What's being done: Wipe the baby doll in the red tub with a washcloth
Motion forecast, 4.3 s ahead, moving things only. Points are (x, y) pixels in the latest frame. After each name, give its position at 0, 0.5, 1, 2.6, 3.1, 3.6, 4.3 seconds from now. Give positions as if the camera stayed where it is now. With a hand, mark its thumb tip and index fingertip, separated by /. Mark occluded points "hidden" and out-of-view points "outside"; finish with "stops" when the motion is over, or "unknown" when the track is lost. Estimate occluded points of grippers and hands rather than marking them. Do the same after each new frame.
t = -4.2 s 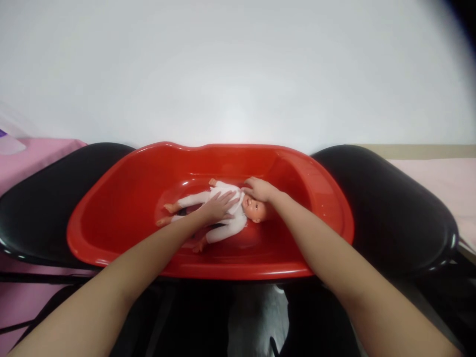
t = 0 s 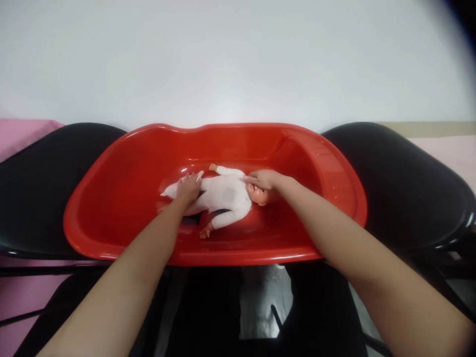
white patterned washcloth: (178, 188) (204, 188) (230, 189) hidden hidden hidden (230, 204)

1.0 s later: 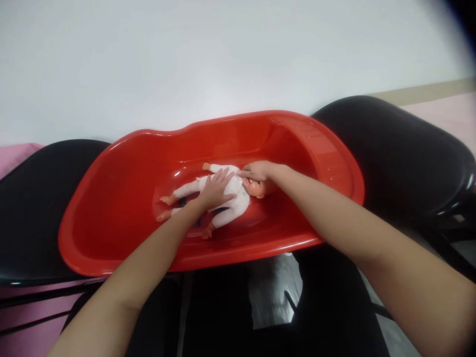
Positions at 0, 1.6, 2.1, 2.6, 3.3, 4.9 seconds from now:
white patterned washcloth: (225, 185) hidden hidden hidden (227, 201) hidden

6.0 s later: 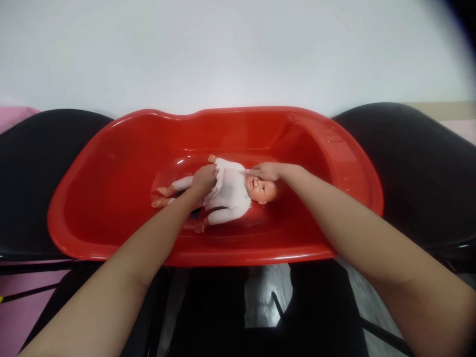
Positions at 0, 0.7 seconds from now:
white patterned washcloth: (215, 184) (195, 182)
left hand: (219, 170)/(218, 174) (195, 170)/(192, 173)

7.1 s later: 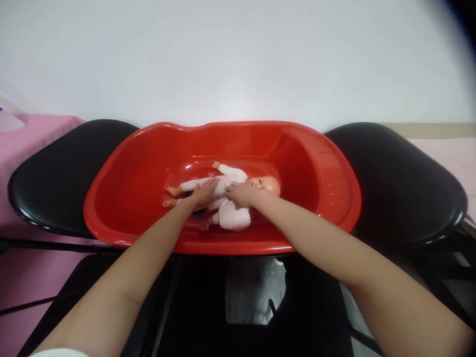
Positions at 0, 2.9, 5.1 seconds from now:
white patterned washcloth: (234, 213) (240, 200) (238, 189)
right hand: (238, 207)/(229, 200) (253, 192)/(251, 185) (247, 173)/(242, 170)

